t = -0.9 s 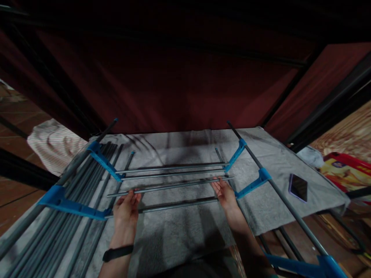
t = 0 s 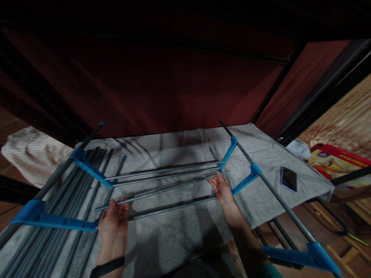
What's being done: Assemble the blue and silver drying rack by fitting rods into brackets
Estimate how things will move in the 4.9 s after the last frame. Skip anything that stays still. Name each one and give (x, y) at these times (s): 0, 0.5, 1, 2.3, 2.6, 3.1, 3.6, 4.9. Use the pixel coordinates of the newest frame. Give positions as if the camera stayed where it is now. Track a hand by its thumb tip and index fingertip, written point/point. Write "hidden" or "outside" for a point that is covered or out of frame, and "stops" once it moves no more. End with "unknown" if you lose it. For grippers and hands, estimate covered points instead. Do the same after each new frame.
silver metal rod: (169, 188) (170, 186) (170, 184) (114, 179) (110, 159) (131, 109) (179, 169) (179, 186)
right hand: (217, 173)/(219, 178) (217, 172)/(219, 172) (218, 179)/(218, 177) (191, 191)/(191, 187) (178, 199)/(177, 194) (187, 187)/(188, 182) (197, 179)/(197, 173) (216, 178)/(217, 178)

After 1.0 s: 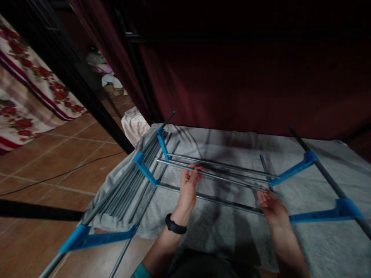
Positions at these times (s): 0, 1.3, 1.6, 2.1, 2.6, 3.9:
silver metal rod: (213, 176) (175, 154) (176, 139) (202, 101) (225, 166) (221, 181)
left hand: (197, 170)/(195, 168) (207, 170)/(202, 164) (212, 176)/(208, 170) (192, 173)/(194, 167) (173, 181)/(183, 171) (173, 169)/(168, 165)
right hand: (265, 193)/(267, 191) (231, 191)/(233, 188) (219, 192)/(218, 188) (232, 185)/(232, 182) (246, 181)/(246, 176) (263, 191)/(264, 191)

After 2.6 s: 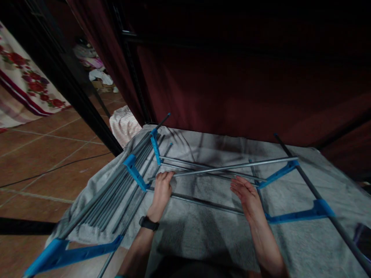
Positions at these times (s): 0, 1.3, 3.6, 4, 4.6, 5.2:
silver metal rod: (217, 169) (213, 185) (204, 177) (200, 172) (187, 165) (177, 160)
left hand: (165, 185)/(176, 174) (166, 172)/(160, 168) (184, 167)/(180, 164) (192, 166)/(187, 162) (194, 167)/(189, 161) (198, 169)/(192, 164)
right hand: (238, 185)/(238, 179) (253, 194)/(253, 194) unknown

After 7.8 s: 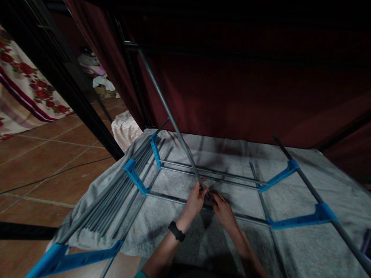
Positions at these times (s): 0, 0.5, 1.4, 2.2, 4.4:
silver metal rod: (181, 139) (237, 136) (209, 179) (201, 182) (210, 188)
left hand: (207, 191)/(206, 183) (183, 189)/(190, 179) (165, 187)/(175, 180) (166, 182)/(166, 178) (174, 177)/(171, 176)
right hand: (215, 204)/(207, 194) (227, 197)/(223, 191) (253, 180)/(253, 175) (253, 188)/(256, 190) unknown

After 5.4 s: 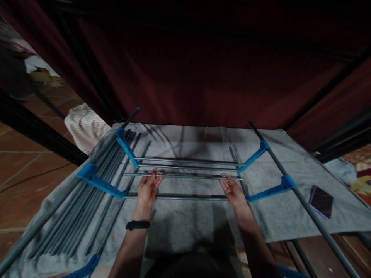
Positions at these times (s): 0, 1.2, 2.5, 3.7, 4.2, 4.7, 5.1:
silver metal rod: (185, 177) (186, 177) (182, 174) (188, 166) (182, 164) (190, 160) (192, 158)
left hand: (156, 174)/(153, 173) (158, 175)/(153, 176) (153, 174)/(150, 172) (157, 171)/(154, 172) (155, 165)/(152, 164) (154, 159)/(150, 159) (153, 154)/(149, 154)
right hand: (227, 177)/(229, 178) (229, 177)/(232, 180) (232, 171)/(234, 171) (239, 157)/(240, 157) (240, 156)/(241, 158) (239, 158)/(242, 160) (240, 159)/(243, 162)

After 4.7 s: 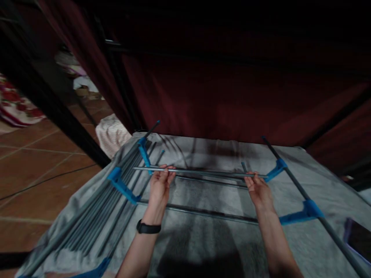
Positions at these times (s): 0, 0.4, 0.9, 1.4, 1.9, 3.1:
silver metal rod: (201, 172) (203, 171) (202, 169) (206, 167) (209, 168) (214, 169)
left hand: (168, 168)/(164, 168) (168, 163)/(163, 164) (167, 160)/(164, 160) (170, 165)/(169, 168) (129, 150)/(133, 147) (136, 147)/(136, 149)
right hand: (252, 175)/(255, 177) (252, 175)/(256, 179) (222, 181)/(219, 177) (204, 172)/(193, 163) stops

